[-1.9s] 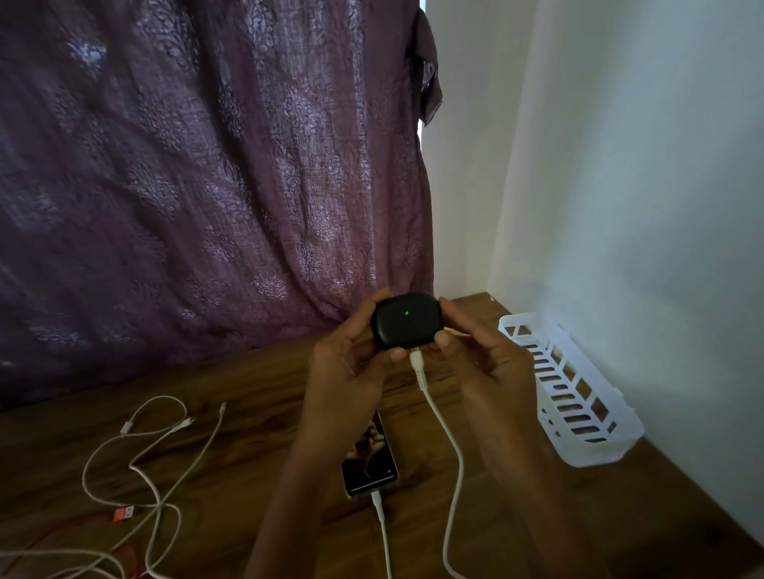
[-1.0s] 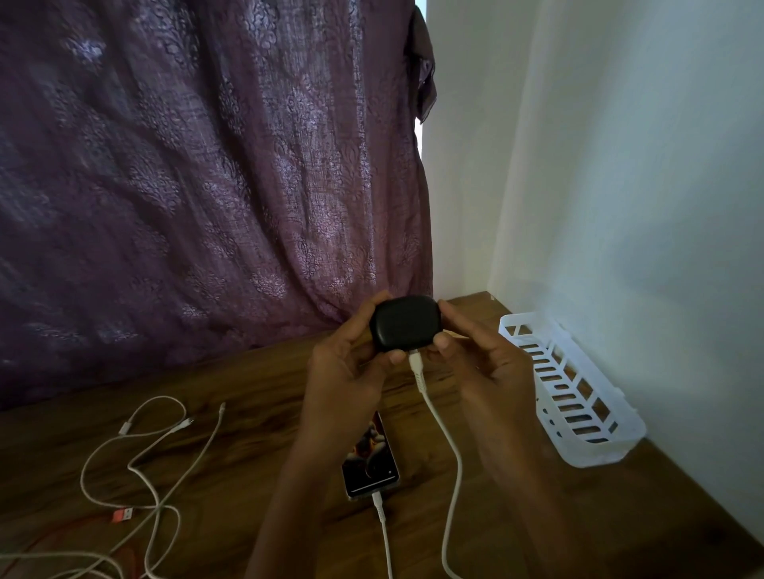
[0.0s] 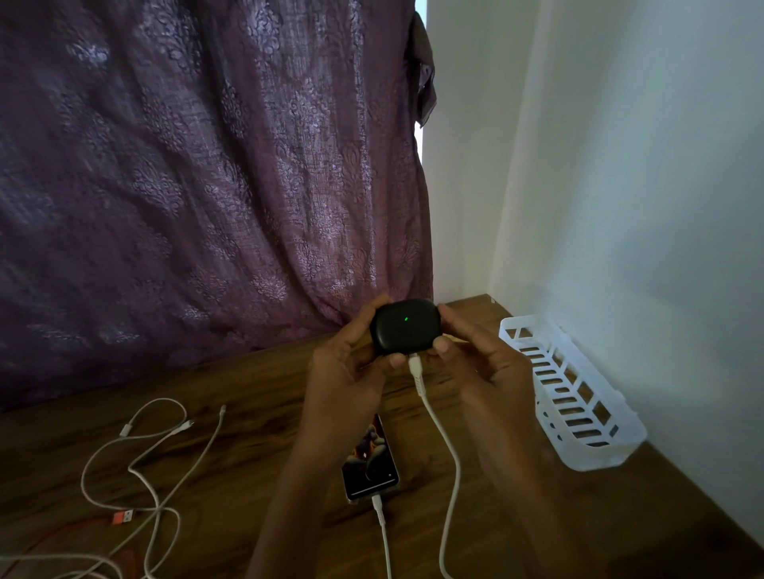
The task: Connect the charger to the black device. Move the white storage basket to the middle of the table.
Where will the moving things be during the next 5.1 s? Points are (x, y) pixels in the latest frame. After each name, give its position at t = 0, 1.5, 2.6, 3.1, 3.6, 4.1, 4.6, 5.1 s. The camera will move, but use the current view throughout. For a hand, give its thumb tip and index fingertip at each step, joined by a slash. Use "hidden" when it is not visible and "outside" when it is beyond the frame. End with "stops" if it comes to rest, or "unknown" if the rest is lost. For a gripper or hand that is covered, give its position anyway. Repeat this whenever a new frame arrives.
black earbud charging case: (406, 326) (410, 333) (416, 421) stops
white slotted storage basket: (571, 393) (571, 393) (571, 393) (571, 393) (561, 388) (556, 391) (520, 372) (299, 514)
left hand: (404, 362)/(395, 295) (407, 368)/(395, 304) (412, 423)/(395, 389) (416, 426)/(393, 389) (553, 404)/(536, 385) (568, 408)/(551, 391) (523, 411)/(524, 390) outside/(274, 577)
right hand: (434, 339)/(443, 310) (439, 348)/(444, 317) (434, 422)/(439, 405) (432, 417)/(436, 406) (605, 382)/(622, 376) (614, 397)/(604, 398) (580, 386)/(566, 387) (356, 544)/(341, 545)

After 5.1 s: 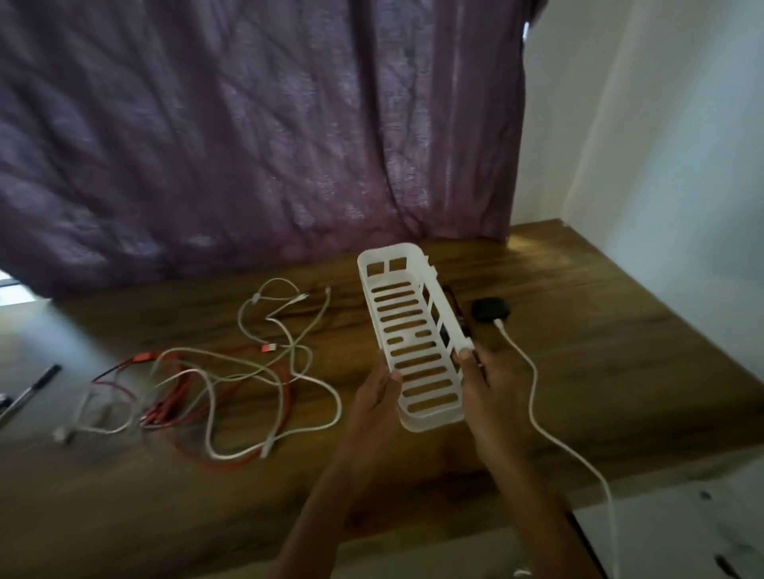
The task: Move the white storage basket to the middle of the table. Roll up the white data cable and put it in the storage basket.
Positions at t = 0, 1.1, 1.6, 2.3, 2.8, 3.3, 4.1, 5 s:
white slotted storage basket: (413, 337) (375, 378) (369, 379) (325, 384) stops
off-white data cable: (221, 357) (221, 357) (221, 357) (221, 357) (193, 350) (164, 349) (220, 284) (276, 301)
left hand: (398, 373)/(412, 352) (354, 409)/(362, 384) (310, 414)/(315, 392) (98, 456)/(106, 432) (79, 443)/(81, 401) (50, 356)/(62, 344) (81, 351)/(45, 340) (131, 372)/(133, 398)
right hand: (461, 351)/(447, 355) (415, 386)/(409, 387) (378, 364)/(398, 345) (130, 438)/(95, 396) (99, 412)/(93, 411) (58, 371)/(66, 352) (134, 287)/(126, 287) (252, 235)/(262, 228)

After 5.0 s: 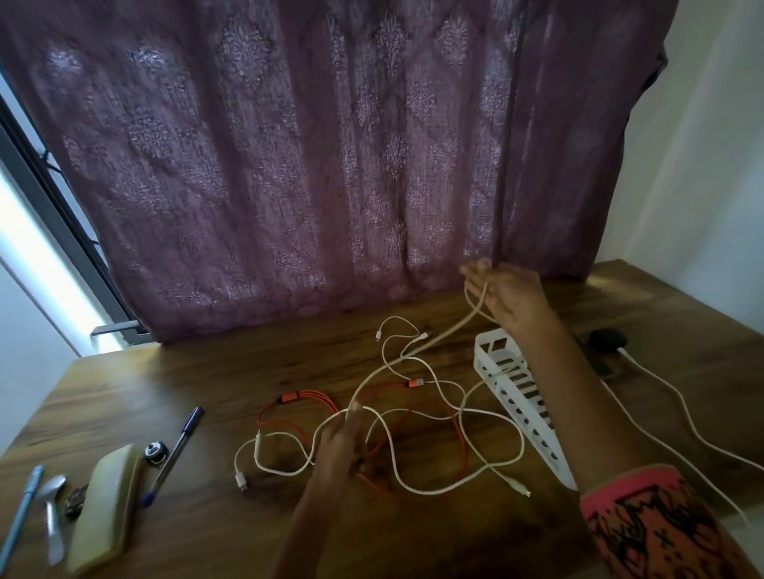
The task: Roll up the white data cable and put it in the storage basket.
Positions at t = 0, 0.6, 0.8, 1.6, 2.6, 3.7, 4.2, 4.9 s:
off-white data cable: (444, 334) (385, 387) (371, 366) (387, 351) (329, 379) (331, 339) (345, 351) (360, 347)
left hand: (358, 403)/(371, 428) (361, 336)/(387, 335) (333, 307)/(354, 295) (381, 339)/(417, 343) (312, 329)/(328, 307) (319, 313)/(327, 281) (368, 362)/(382, 349) (328, 318)/(372, 312)
right hand: (470, 272)/(469, 266) (373, 353)/(362, 358) (365, 381)/(354, 379) (379, 315)/(381, 307) (374, 403)/(360, 385) (373, 395)/(364, 380) (387, 371)/(368, 365) (402, 335)/(386, 323)

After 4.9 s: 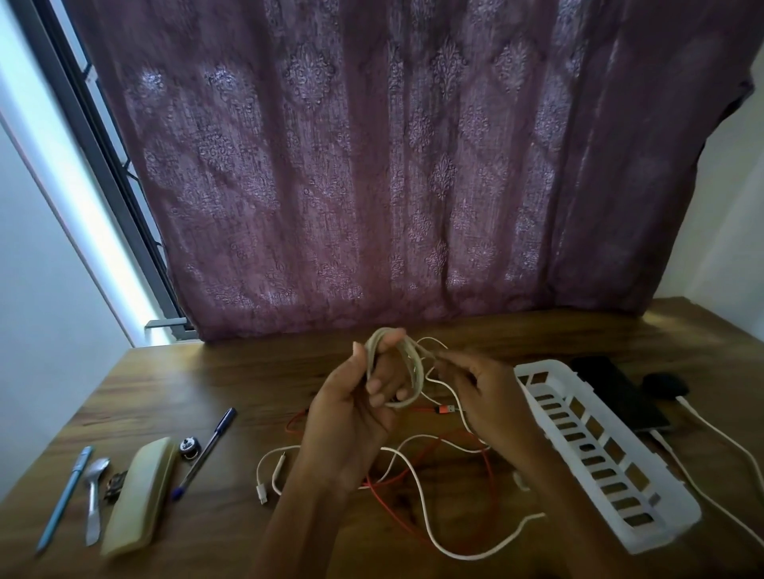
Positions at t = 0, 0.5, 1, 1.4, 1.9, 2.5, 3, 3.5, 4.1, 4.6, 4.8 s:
off-white data cable: (394, 368) (360, 359) (423, 406) (413, 398) (411, 401) (411, 402) (418, 403) (438, 422) (425, 421) (443, 440) (439, 449)
left hand: (367, 339)/(413, 337) (377, 360)/(394, 347) (415, 363)/(453, 401) (389, 352)/(411, 384) (388, 362)/(419, 398) (383, 368)/(414, 385) (389, 376)/(421, 396) (414, 389)/(419, 406) (390, 391)/(410, 397) (422, 413)/(437, 404) (435, 406)/(452, 405)
right hand: (440, 362)/(423, 347) (418, 443)/(396, 423) (424, 352)/(412, 350) (426, 374)/(402, 364) (413, 392)/(401, 389) (428, 382)/(420, 376) (432, 397)/(439, 385) (447, 397)/(446, 395) (444, 395)/(439, 387) (456, 401)/(435, 402) (448, 400)/(427, 404)

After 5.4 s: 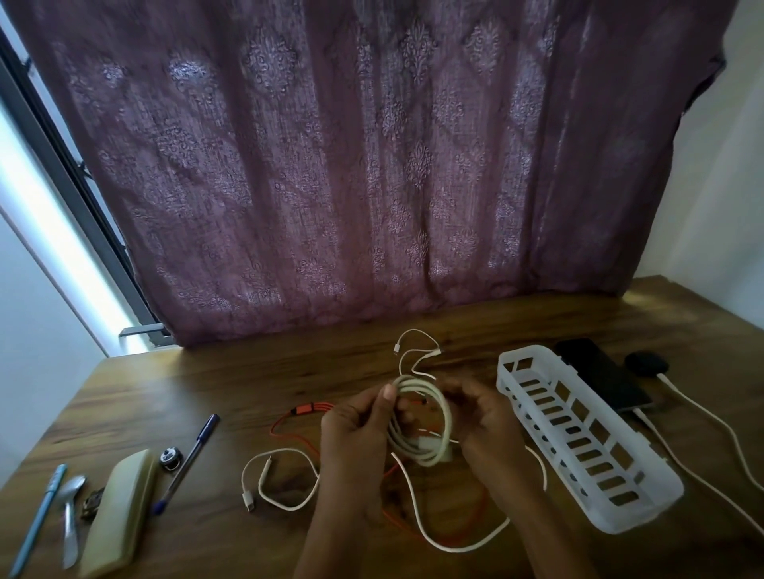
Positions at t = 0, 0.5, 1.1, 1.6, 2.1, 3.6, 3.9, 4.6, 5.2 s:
off-white data cable: (419, 420) (400, 407) (415, 425) (398, 418) (407, 433) (423, 422) (418, 424) (464, 455) (609, 436)
left hand: (393, 387)/(413, 389) (373, 381)/(382, 368) (392, 397)/(416, 392) (380, 397)/(382, 394) (383, 417)/(407, 384) (408, 394)/(406, 369) (400, 399)/(408, 365) (460, 413)/(460, 403) (569, 441)/(560, 424)
right hand: (433, 400)/(422, 389) (408, 408)/(415, 383) (428, 427)/(409, 394) (417, 409)/(422, 405) (434, 399)/(429, 412) (436, 421)/(432, 393) (432, 421)/(418, 396) (486, 457)/(478, 442) (626, 428)/(628, 417)

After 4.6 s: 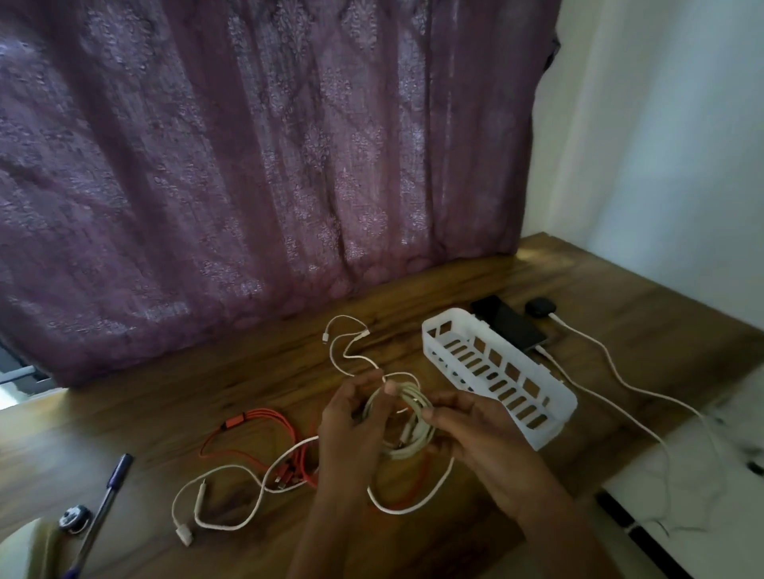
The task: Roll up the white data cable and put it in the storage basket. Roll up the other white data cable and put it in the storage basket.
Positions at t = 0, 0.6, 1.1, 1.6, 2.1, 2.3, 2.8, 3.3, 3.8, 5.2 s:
off-white data cable: (402, 420) (522, 374) (524, 396) (525, 416) stops
white data cable: (382, 509) (382, 509) (382, 509) (382, 509) (382, 509) (382, 509) (385, 501) (333, 474) (265, 399) (246, 400)
left hand: (394, 383)/(393, 374) (492, 386)/(483, 374) (492, 400)/(482, 377) (494, 400)/(482, 374) (441, 424)/(438, 401) (374, 460)/(370, 433) (227, 552)/(232, 524) (195, 510)/(206, 482) (226, 414)/(253, 396) (188, 395)/(240, 376)
right hand: (423, 418)/(415, 406) (534, 364)/(534, 355) (524, 382)/(515, 378) (526, 410)/(515, 398) (458, 380)/(446, 367) (372, 422)/(366, 404) (236, 533)/(233, 523) (225, 480)/(221, 486) (273, 412)/(265, 436) (271, 373)/(251, 333)

